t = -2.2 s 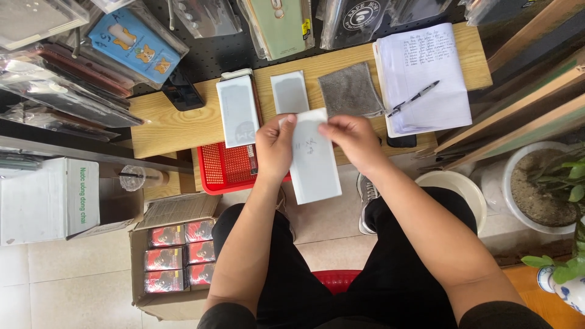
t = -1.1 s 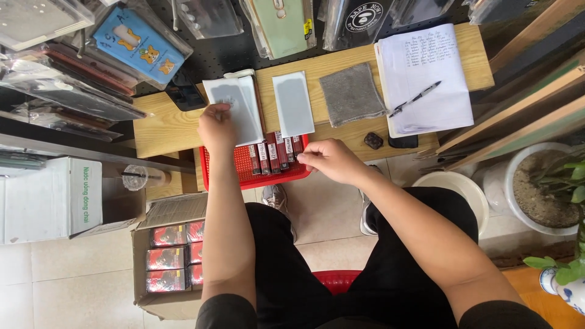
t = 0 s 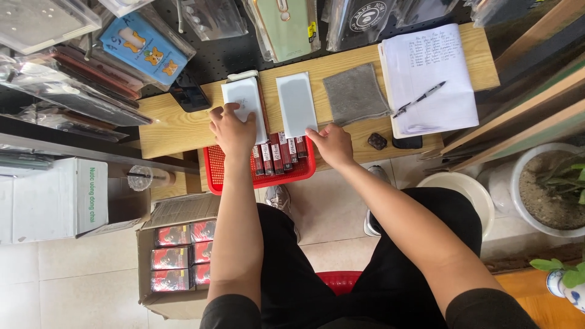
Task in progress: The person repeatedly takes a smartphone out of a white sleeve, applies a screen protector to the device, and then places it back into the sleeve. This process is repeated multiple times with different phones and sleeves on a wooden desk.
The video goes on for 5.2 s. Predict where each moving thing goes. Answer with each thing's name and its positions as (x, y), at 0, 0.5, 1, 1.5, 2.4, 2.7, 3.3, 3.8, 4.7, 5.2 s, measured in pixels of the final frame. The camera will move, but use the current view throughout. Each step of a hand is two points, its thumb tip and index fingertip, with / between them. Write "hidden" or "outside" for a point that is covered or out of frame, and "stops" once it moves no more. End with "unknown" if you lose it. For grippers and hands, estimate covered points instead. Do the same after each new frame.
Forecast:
plain white sleeve: (297, 105) (296, 107) (291, 116) (273, 132) (288, 133) (294, 128) (294, 130) hidden (364, 164) (340, 159)
black screen protector with eagle logo: hidden hidden hidden hidden (286, 82) (283, 80) (280, 77) (358, 116) (353, 128) (333, 152)
left hand: (251, 117)/(238, 110) (247, 111)/(237, 106) (249, 104)/(236, 97) (256, 110)/(308, 108) (270, 115)/(323, 122) (262, 110)/(323, 116) (278, 114)/(308, 111) (336, 152)/(375, 163) (323, 133)/(371, 149) (315, 128)/(358, 135)
right hand: (306, 131)/(320, 138) (311, 128)/(315, 134) (316, 135)/(313, 144) (293, 153)/(299, 167) (301, 164)/(299, 161) (298, 162)/(296, 155) (310, 156)/(313, 156) (384, 122)/(340, 92) (392, 85)/(358, 72) (356, 109)/(331, 103)

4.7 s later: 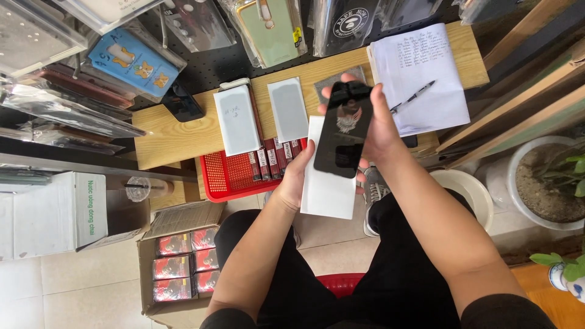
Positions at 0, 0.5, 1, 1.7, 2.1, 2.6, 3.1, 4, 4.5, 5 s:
plain white sleeve: (328, 172) (322, 164) (314, 160) (305, 158) (280, 151) (258, 144) (303, 158) (286, 150) (303, 161) (271, 145)
black screen protector with eagle logo: (344, 130) (324, 155) (317, 151) (309, 147) (290, 139) (267, 132) (309, 150) (292, 142) (313, 157) (280, 136)
left hand: (313, 137)/(361, 150) (305, 132)/(349, 137) (292, 132)/(339, 136) (286, 127)/(322, 123) (261, 120)/(296, 114) (238, 119)/(282, 109) (292, 131)/(316, 129) (263, 116)/(305, 113) (299, 131)/(329, 138) (255, 115)/(298, 114)
right hand: (378, 85)/(345, 75) (344, 111)/(319, 107) (347, 100)/(360, 107) (321, 136)/(314, 96) (296, 178)/(277, 149) (288, 206)/(266, 179) (321, 148)/(300, 117) (297, 179)/(277, 148) (325, 141)/(310, 105) (288, 213)/(262, 184)

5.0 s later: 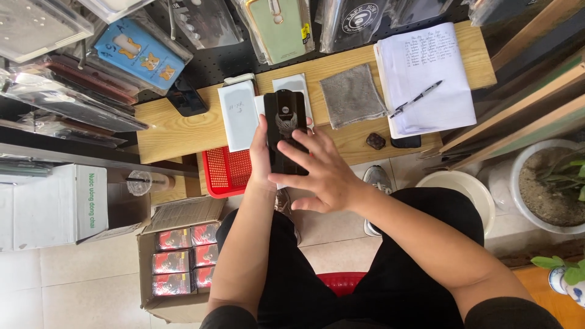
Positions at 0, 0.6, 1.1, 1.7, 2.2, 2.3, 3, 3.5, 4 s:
plain white sleeve: (276, 143) (306, 154) (309, 158) (304, 150) (275, 139) (270, 139) (252, 130) (258, 133) (251, 132)
black screen protector with eagle logo: (286, 133) (312, 147) (316, 151) (307, 142) (280, 131) (275, 130) (251, 123) (264, 125) (250, 123)
left hand: (261, 112)/(304, 112) (297, 117)/(332, 122) (304, 130)/(333, 137) (284, 117)/(320, 120) (252, 112)/(292, 102) (249, 116)/(288, 104) (217, 113)/(250, 93) (232, 115)/(271, 99) (213, 112)/(248, 92)
right hand: (292, 211)/(267, 182) (314, 161)/(294, 129) (327, 145)/(315, 103) (329, 135)/(323, 91) (311, 155)/(297, 121) (307, 159)/(294, 127) (300, 188)/(279, 154) (294, 194)/(275, 164) (303, 176)/(285, 146)

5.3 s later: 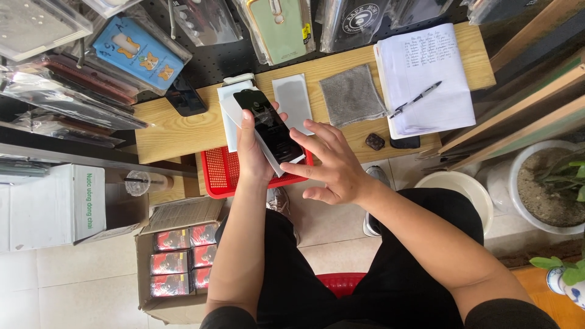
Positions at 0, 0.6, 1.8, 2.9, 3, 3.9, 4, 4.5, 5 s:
plain white sleeve: (255, 135) (290, 135) (295, 132) (296, 133) (296, 133) (296, 132) (296, 133) (300, 129) (296, 144)
black screen protector with eagle logo: (269, 127) (303, 135) (352, 136) (345, 138) (343, 138) (342, 139) (343, 139) (328, 136) (311, 132)
left hand: (245, 111)/(259, 103) (302, 137)/(282, 89) (308, 131)/(297, 104) (315, 126)/(301, 106) (316, 125)/(300, 104) (313, 127)/(295, 105) (313, 126)/(295, 104) (323, 134)/(299, 99) (298, 130)/(310, 108)
right hand: (304, 200)/(280, 168) (319, 172)/(295, 143) (383, 101)/(339, 84) (368, 100)/(330, 89) (367, 102)/(328, 91) (363, 106)/(330, 93) (365, 103)/(330, 92) (345, 115)/(336, 88) (342, 113)/(337, 86)

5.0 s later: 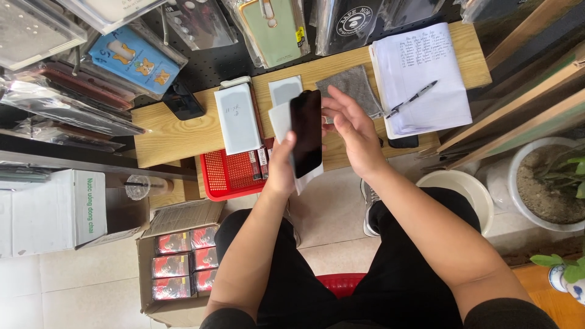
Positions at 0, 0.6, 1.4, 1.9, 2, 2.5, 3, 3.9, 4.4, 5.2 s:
plain white sleeve: (291, 145) (293, 151) (295, 150) (295, 149) (294, 149) (295, 150) (310, 136) (309, 133) (308, 135) (311, 149)
black screen protector with eagle logo: (306, 133) (299, 137) (299, 135) (299, 135) (299, 135) (300, 137) (320, 124) (371, 98) (327, 111) hidden
left hand: (292, 131)/(305, 109) (274, 129)/(313, 119) (275, 128)/(313, 122) (275, 125)/(314, 122) (276, 124)/(313, 122) (277, 124)/(311, 120) (318, 138)/(325, 111) (306, 134)/(308, 125) (311, 134)/(312, 133) (318, 133)/(313, 138)
right hand: (336, 114)/(330, 87) (326, 126)/(316, 124) (324, 126)/(314, 124) (322, 123)/(315, 121) (322, 124)/(315, 120) (323, 125)/(314, 123) (320, 131)/(336, 87) (408, 74)/(395, 65) (326, 118)/(335, 88) (319, 131)/(320, 118)

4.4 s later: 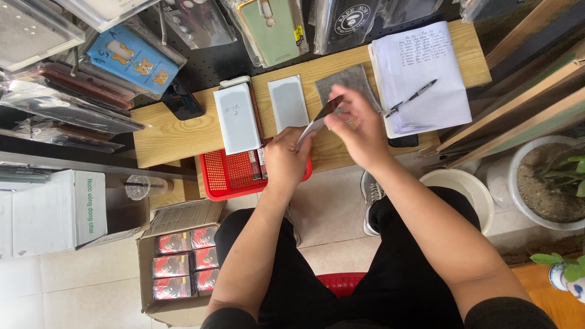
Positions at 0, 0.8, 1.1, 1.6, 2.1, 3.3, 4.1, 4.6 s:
plain white sleeve: (307, 134) (311, 148) (310, 147) (283, 151) (320, 145) (311, 163) (277, 123) (278, 113)
left hand: (311, 133)/(312, 133) (318, 132)/(313, 138) (312, 131)/(309, 134) (242, 112)/(259, 116) (306, 128)/(307, 142) (314, 129)/(312, 132) (252, 108)/(265, 117) (270, 120)/(270, 119)
right hand: (325, 117)/(335, 87) (319, 131)/(319, 117) (317, 131)/(323, 101) (290, 189)/(291, 190) (328, 113)/(322, 130) (321, 122)/(321, 127) (290, 156)/(295, 170) (296, 141)/(297, 156)

